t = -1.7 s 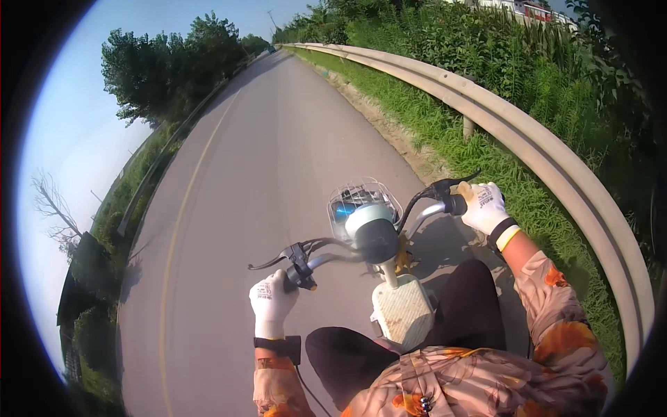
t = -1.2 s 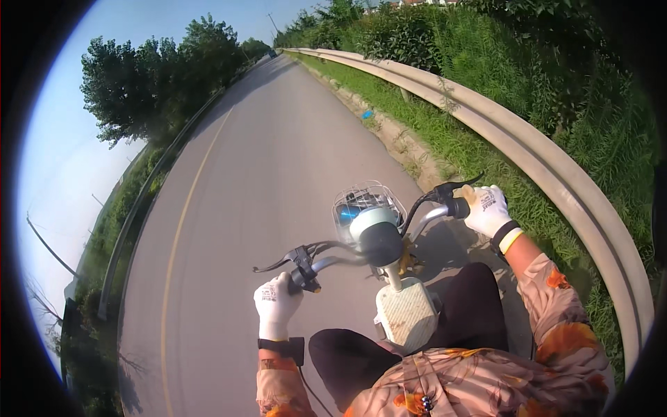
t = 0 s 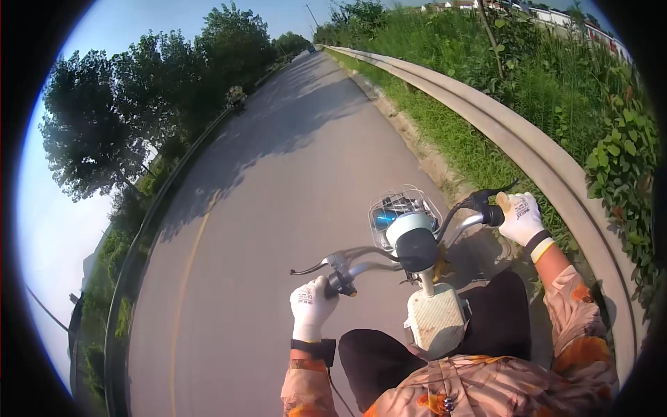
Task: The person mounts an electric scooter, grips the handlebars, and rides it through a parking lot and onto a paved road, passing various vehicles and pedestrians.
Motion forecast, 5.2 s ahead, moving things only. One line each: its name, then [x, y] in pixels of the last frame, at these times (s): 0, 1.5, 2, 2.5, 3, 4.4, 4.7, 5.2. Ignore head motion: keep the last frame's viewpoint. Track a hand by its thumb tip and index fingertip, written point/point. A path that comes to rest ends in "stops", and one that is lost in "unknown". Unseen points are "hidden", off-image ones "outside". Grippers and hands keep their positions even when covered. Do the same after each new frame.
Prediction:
white electric scooter with wire basket: [417, 250] [428, 262] [433, 255] [430, 262] [431, 263] [440, 258] stops
left hand: [328, 289]/[322, 288] [335, 298]/[330, 297] [337, 296]/[330, 294] [338, 301]/[330, 299] [339, 304]/[331, 301] [347, 301]/[340, 298] [356, 305]/[343, 289] [352, 304]/[340, 295]
right hand: [503, 213]/[503, 207] [517, 221]/[515, 212] [521, 217]/[518, 207] [518, 223]/[516, 211] [519, 222]/[516, 211] [524, 221]/[521, 207] stops

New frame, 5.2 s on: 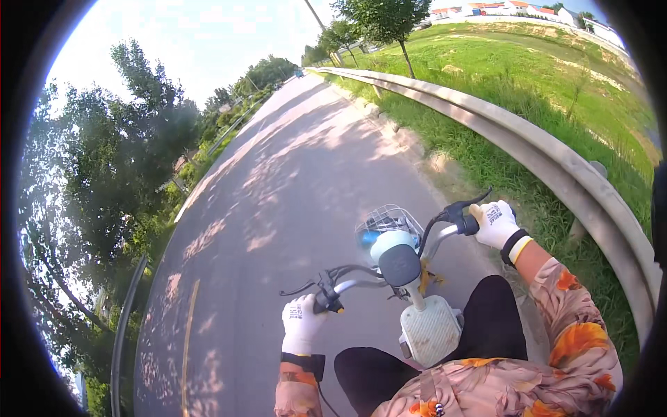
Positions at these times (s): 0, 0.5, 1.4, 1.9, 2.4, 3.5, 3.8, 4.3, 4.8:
white electric scooter with wire basket: [399, 265] [401, 258] [404, 259] [407, 258] [403, 254] [399, 260] [403, 255] [416, 243] [412, 248]
left hand: [325, 307]/[314, 300] [328, 300]/[317, 296] [330, 303]/[317, 299] [330, 300]/[320, 297] [326, 296]/[318, 293] [323, 300]/[314, 297] [327, 297]/[318, 294] [338, 290]/[328, 288] [337, 290]/[328, 287]
right hand: [478, 224]/[473, 214] [479, 216]/[475, 206] [487, 219]/[483, 209] [485, 218]/[483, 210] [484, 217]/[480, 206] [480, 220]/[476, 211] [481, 216]/[478, 207] [490, 203]/[488, 196] [483, 212]/[484, 204]

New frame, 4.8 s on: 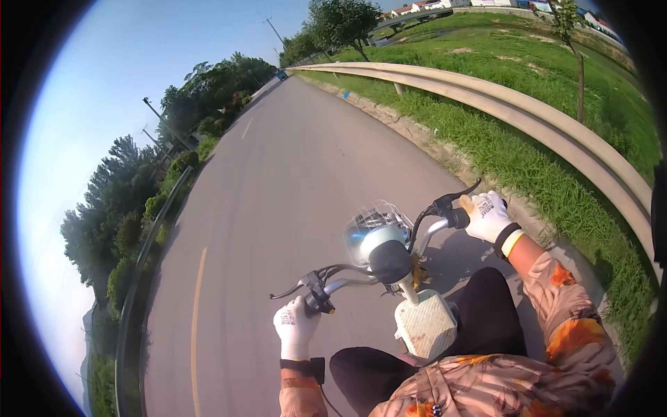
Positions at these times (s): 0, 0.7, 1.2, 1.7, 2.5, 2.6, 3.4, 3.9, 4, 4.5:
white electric scooter with wire basket: [390, 262] [381, 268] [388, 264] [375, 273] [379, 265] [379, 265] [391, 260] [382, 275] [383, 271] [391, 265]
left hand: [314, 308]/[304, 306] [305, 315]/[295, 313] [312, 312]/[302, 310] [297, 317]/[288, 314] [306, 311]/[296, 308] [305, 311]/[296, 309] [313, 310]/[303, 306] [304, 319]/[294, 317] [307, 317]/[296, 315] [316, 315]/[302, 313]

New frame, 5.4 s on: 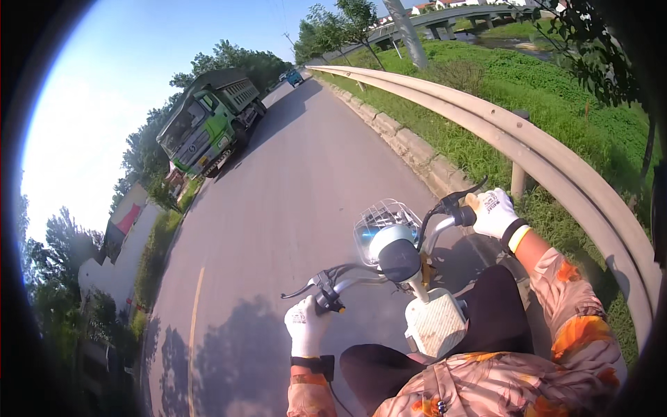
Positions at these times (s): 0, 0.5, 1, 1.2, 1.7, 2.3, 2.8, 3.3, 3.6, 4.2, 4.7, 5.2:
white electric scooter with wire basket: [399, 261] [392, 264] [397, 262] [395, 263] [393, 269] [395, 275] [420, 275] [416, 273] [413, 270] [410, 266] [408, 263] [405, 257]
left hand: [325, 306]/[316, 304] [320, 307]/[310, 305] [322, 308]/[313, 303] [321, 304]/[309, 293] [316, 308]/[309, 303] [313, 314]/[307, 311] [331, 320]/[324, 315] [329, 317]/[321, 312] [327, 316]/[320, 310] [326, 312]/[319, 305] [326, 306]/[318, 299] [323, 298]/[316, 294]
right hand: [478, 214]/[475, 205] [473, 218]/[469, 208] [474, 213]/[471, 207] [473, 216]/[471, 209] [471, 220]/[468, 213] [475, 228]/[465, 211] [500, 221]/[497, 215] [495, 218]/[490, 210] [493, 217]/[489, 210] [490, 217]/[486, 205] [489, 216]/[483, 206] [485, 211]/[481, 202]

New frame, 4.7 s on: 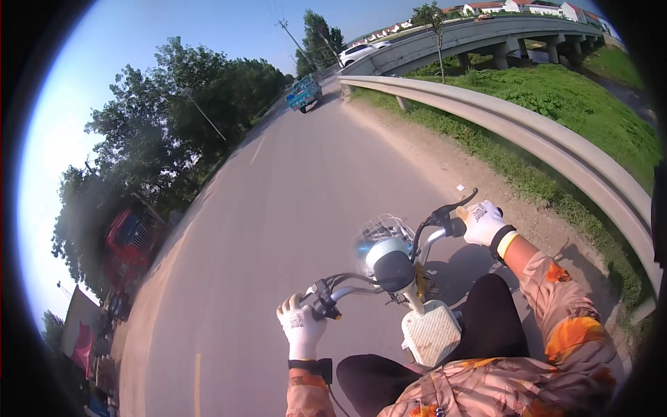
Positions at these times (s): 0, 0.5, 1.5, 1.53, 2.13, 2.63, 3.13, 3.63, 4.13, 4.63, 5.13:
white electric scooter with wire basket: [394, 271] [391, 265] [377, 308] [375, 304] [354, 265] [350, 238] [352, 187] [347, 252] [314, 414] outside hidden
left hand: [318, 311]/[311, 305] [315, 304]/[309, 300] [306, 347]/[300, 345] [305, 342]/[299, 340] [293, 289]/[289, 287] [297, 262]/[293, 259] [305, 209]/[301, 206] [284, 268]/[281, 265] [254, 393]/[249, 389] outside unknown
right hand: [471, 226]/[466, 216] [468, 221]/[463, 213] [453, 256]/[451, 248] [450, 254]/[449, 245] [419, 229]/[424, 226] [405, 213]/[403, 202] [399, 169]/[401, 164] [414, 237]/[417, 227] outside unknown

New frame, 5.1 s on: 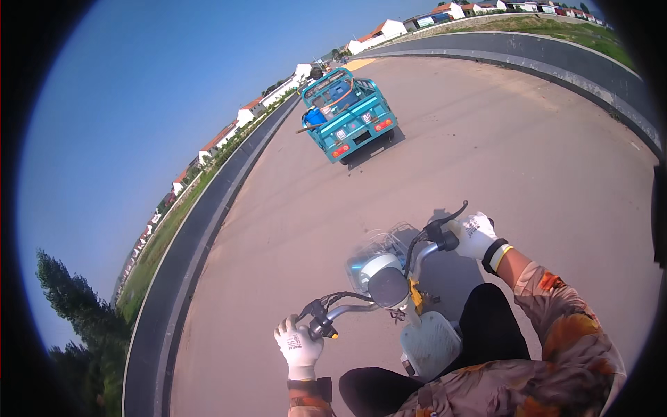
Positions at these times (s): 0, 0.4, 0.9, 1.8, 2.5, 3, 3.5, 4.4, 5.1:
white electric scooter with wire basket: [389, 287] outside hidden hidden hidden hidden hidden hidden [583, 360]
left hand: [314, 334]/[307, 331] outside unknown
right hand: [458, 241]/[451, 231] [579, 416]/[579, 407] unknown

